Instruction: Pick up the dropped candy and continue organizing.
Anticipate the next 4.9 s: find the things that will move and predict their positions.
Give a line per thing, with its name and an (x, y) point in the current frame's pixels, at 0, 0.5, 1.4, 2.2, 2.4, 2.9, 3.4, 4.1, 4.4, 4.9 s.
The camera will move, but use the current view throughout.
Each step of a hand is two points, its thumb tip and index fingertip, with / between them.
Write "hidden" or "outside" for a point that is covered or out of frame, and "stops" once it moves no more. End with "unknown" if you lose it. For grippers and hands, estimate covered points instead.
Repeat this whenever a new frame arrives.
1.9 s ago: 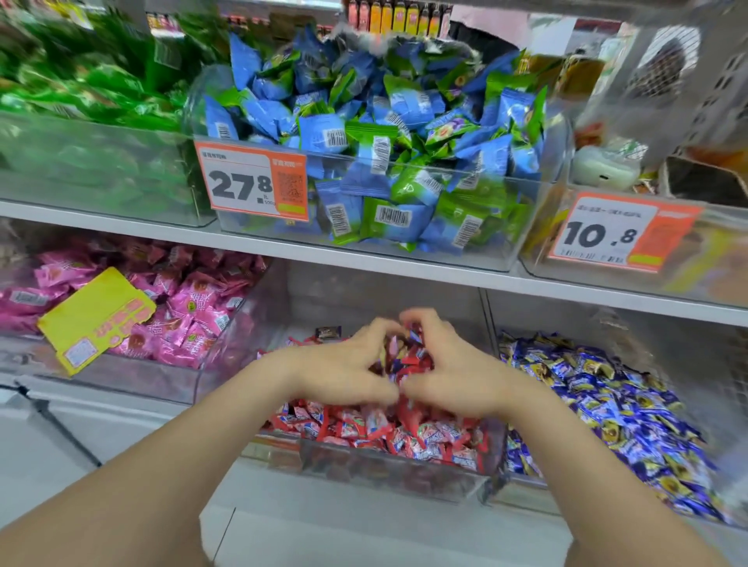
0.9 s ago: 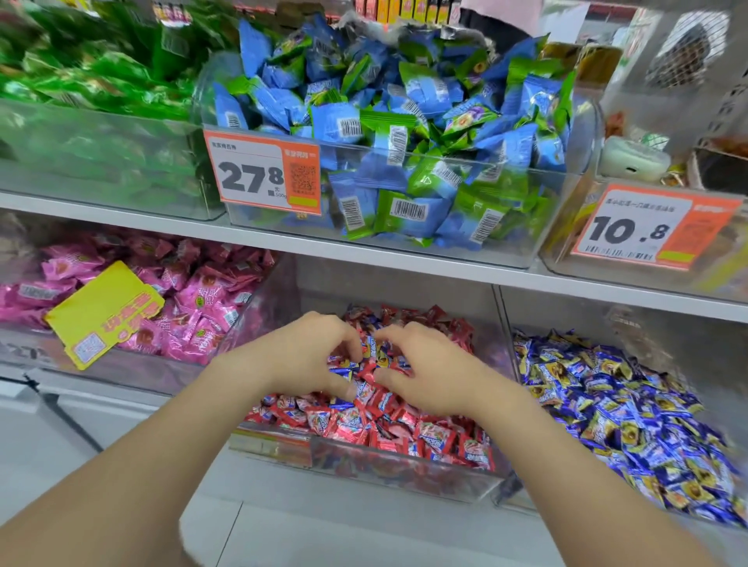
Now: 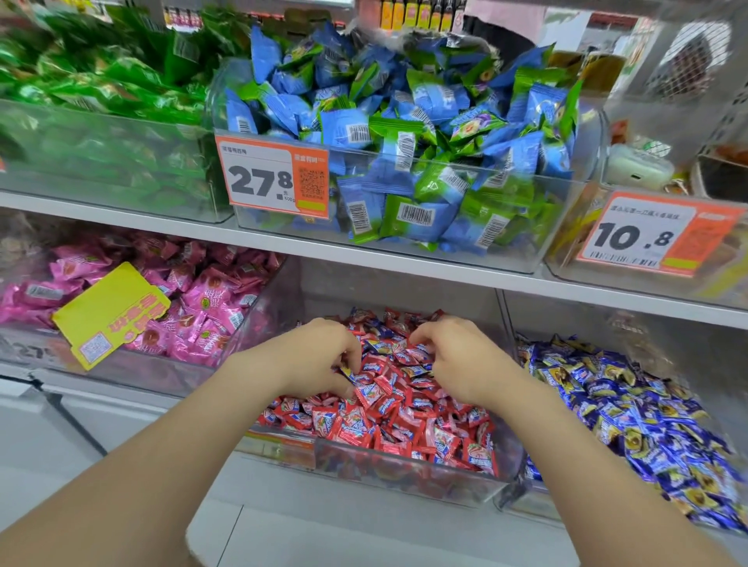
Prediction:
bunch of blue and gold wrapped candies: (346, 369) hidden hidden (376, 336) (376, 332) (380, 347) (404, 311) (606, 366) hidden hidden
bunch of blue and gold wrapped candies: hidden hidden hidden (427, 366) (435, 352) (433, 348) (452, 347) (637, 368) hidden hidden
left hand: (356, 391)/(355, 369) (372, 329)/(369, 338) (373, 329)/(365, 341) (380, 344)/(380, 336) (383, 333)/(374, 348) (389, 359)/(368, 349) (432, 321)/(444, 313) (620, 375)/(611, 346) (585, 384)/(581, 364) (438, 370)/(443, 366)
right hand: (443, 353)/(417, 344) (433, 346)/(452, 365) (459, 341)/(454, 338) (428, 365)/(433, 352) (424, 368)/(434, 360) (424, 356)/(418, 343) (424, 308)/(408, 323) (626, 369)/(598, 343) (589, 404)/(567, 364) (515, 380)/(529, 353)

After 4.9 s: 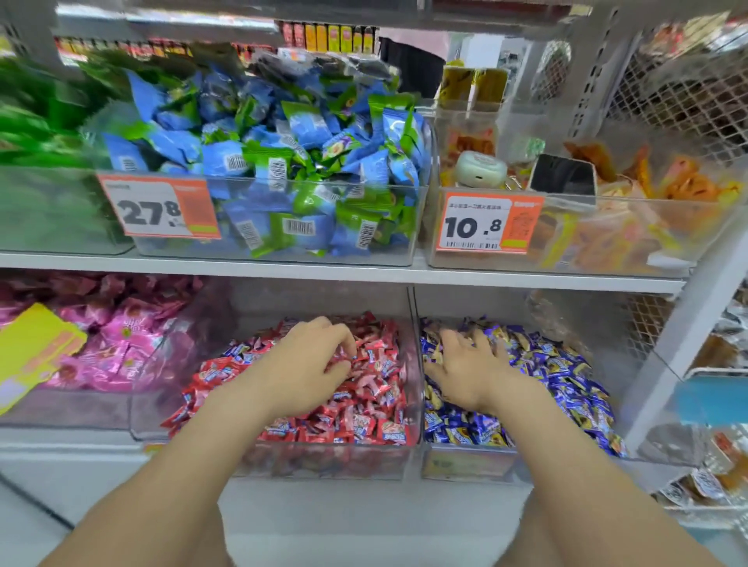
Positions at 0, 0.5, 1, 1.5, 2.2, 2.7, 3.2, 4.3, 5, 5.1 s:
handful of red wrapped candies: hidden hidden hidden hidden hidden (278, 407) (300, 332) hidden hidden hidden
left hand: (348, 362)/(353, 357) (368, 377)/(368, 368) (281, 422)/(256, 367) (255, 369)/(275, 335) (270, 388)/(236, 389) (239, 413)/(240, 416) (275, 345)/(273, 317) (265, 411)/(265, 376) (272, 344)/(272, 358) (276, 345)/(270, 353)
right hand: (427, 361)/(441, 336) (454, 330)/(457, 310) (328, 442)/(331, 405) (332, 360)/(331, 348) (313, 399)/(337, 417) (291, 425)/(297, 416) (315, 356)/(314, 325) (319, 352)/(309, 366) (314, 325)/(330, 354) (318, 330)/(313, 347)

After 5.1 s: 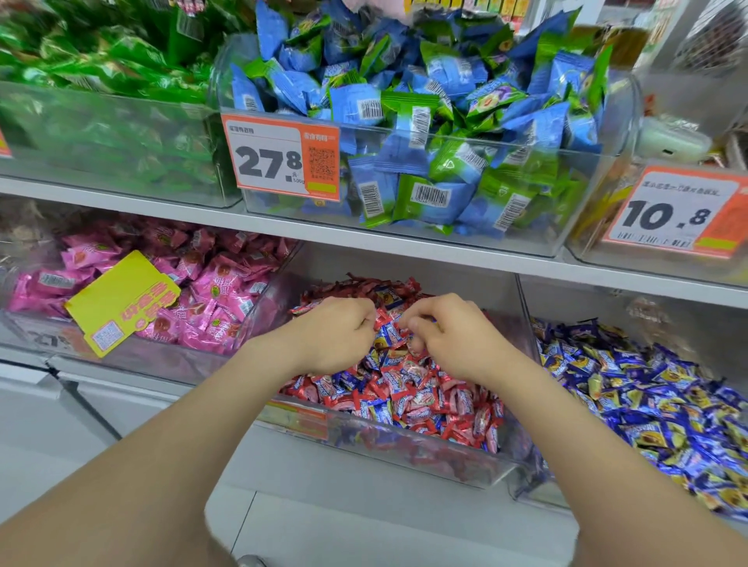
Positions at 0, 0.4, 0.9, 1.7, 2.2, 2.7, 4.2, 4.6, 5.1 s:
bunch of blue and gold wrapped candies: hidden (368, 347) (371, 317) (321, 354) (341, 323) (367, 361) (332, 326) (367, 324) (582, 350)
bunch of blue and gold wrapped candies: hidden hidden hidden hidden (401, 383) (425, 365) (376, 353) (473, 327) (626, 372)
left hand: (366, 325)/(361, 334) (374, 369)/(373, 341) (382, 326)/(382, 323) (321, 366)/(326, 365) (352, 334)/(346, 334) (363, 380)/(386, 351) (344, 339)/(322, 335) (395, 333)/(374, 340) (606, 359)/(610, 339)
right hand: (414, 316)/(407, 335) (391, 354)/(402, 360) (411, 295)/(405, 300) (383, 276)/(410, 308) (389, 425)/(385, 402) (413, 387)/(440, 376) (381, 350)/(386, 349) (456, 319)/(459, 338) (596, 393)/(613, 349)

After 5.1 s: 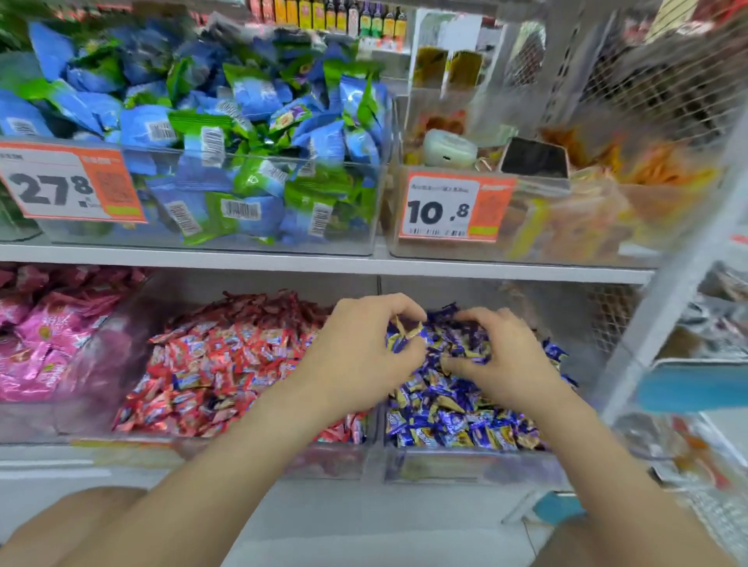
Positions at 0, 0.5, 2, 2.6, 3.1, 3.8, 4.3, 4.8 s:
bunch of blue and gold wrapped candies: (403, 334) (444, 344) hidden hidden hidden hidden hidden hidden
bunch of blue and gold wrapped candies: hidden hidden hidden hidden hidden hidden (269, 356) (273, 340)
handful of red wrapped candies: hidden hidden (263, 392) (254, 376) (246, 342) hidden hidden hidden
left hand: (420, 339)/(425, 321) (439, 340)/(449, 333) (248, 438)/(221, 361) (240, 422)/(237, 345) (215, 362)/(208, 308) (234, 428)/(247, 416) (233, 312)/(207, 334) (228, 337)/(231, 327)
right hand: (443, 369)/(456, 328) (471, 338)/(448, 334) (264, 410)/(319, 374) (255, 382)/(246, 363) (285, 362)/(283, 326) (303, 382)/(287, 376) (264, 366)/(281, 355) (270, 346)/(279, 346)

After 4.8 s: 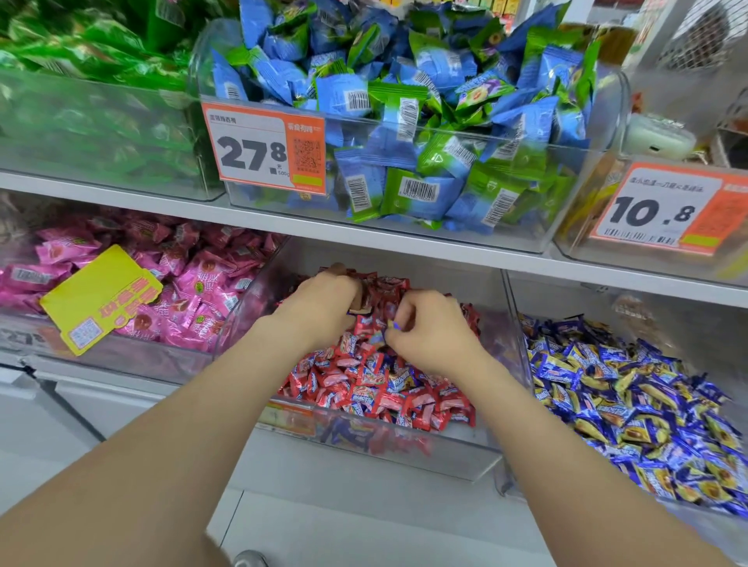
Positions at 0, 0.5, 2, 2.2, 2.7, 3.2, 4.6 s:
bunch of blue and gold wrapped candies: (358, 306) hidden hidden hidden (397, 365) (363, 330) (382, 384)
bunch of blue and gold wrapped candies: (395, 326) hidden hidden (417, 382) (422, 376) hidden hidden
left hand: (349, 316)/(352, 306) (372, 317)/(361, 335) (403, 387)/(387, 364) (395, 410)/(392, 372) (398, 381)/(380, 364) (372, 342)/(375, 313) (384, 414)/(368, 390)
right hand: (391, 332)/(401, 333) (418, 324)/(397, 333) (435, 336)/(433, 356) (424, 380)/(432, 381) (415, 390)/(433, 380) (411, 369)/(402, 368) (423, 403)/(415, 382)

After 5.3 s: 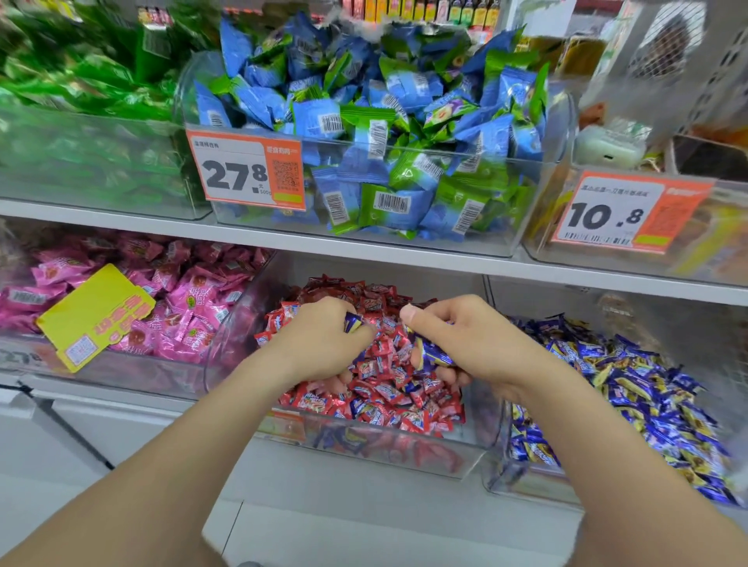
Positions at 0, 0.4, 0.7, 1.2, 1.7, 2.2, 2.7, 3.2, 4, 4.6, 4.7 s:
bunch of blue and gold wrapped candies: (353, 324) (498, 339) (584, 366) hidden hidden hidden hidden hidden hidden hidden hidden
bunch of blue and gold wrapped candies: (429, 354) (587, 329) (605, 361) hidden hidden hidden hidden hidden hidden hidden hidden
handful of red wrapped candies: hidden hidden hidden hidden hidden (327, 387) (335, 380) (383, 340) hidden hidden hidden
blue and gold wrapped candy: hidden hidden hidden hidden hidden hidden hidden hidden (399, 369) (400, 366) (414, 381)
left hand: (375, 325)/(352, 341) (519, 338)/(517, 341) (584, 363)/(578, 353) (596, 403)/(563, 350) (380, 347)/(361, 350) (271, 394)/(272, 393) (311, 384)/(314, 367) (358, 346)/(346, 312) (336, 412)/(344, 384) (329, 383)/(341, 380) (334, 357)/(330, 370)
right hand: (402, 308)/(411, 341) (569, 330)/(575, 323) (590, 380)/(577, 339) (582, 375)/(572, 340) (455, 371)/(428, 374) (349, 410)/(355, 412) (351, 391)/(348, 375) (428, 343)/(432, 322) (432, 408)/(428, 406) (429, 420)/(423, 408) (419, 399)/(423, 394)

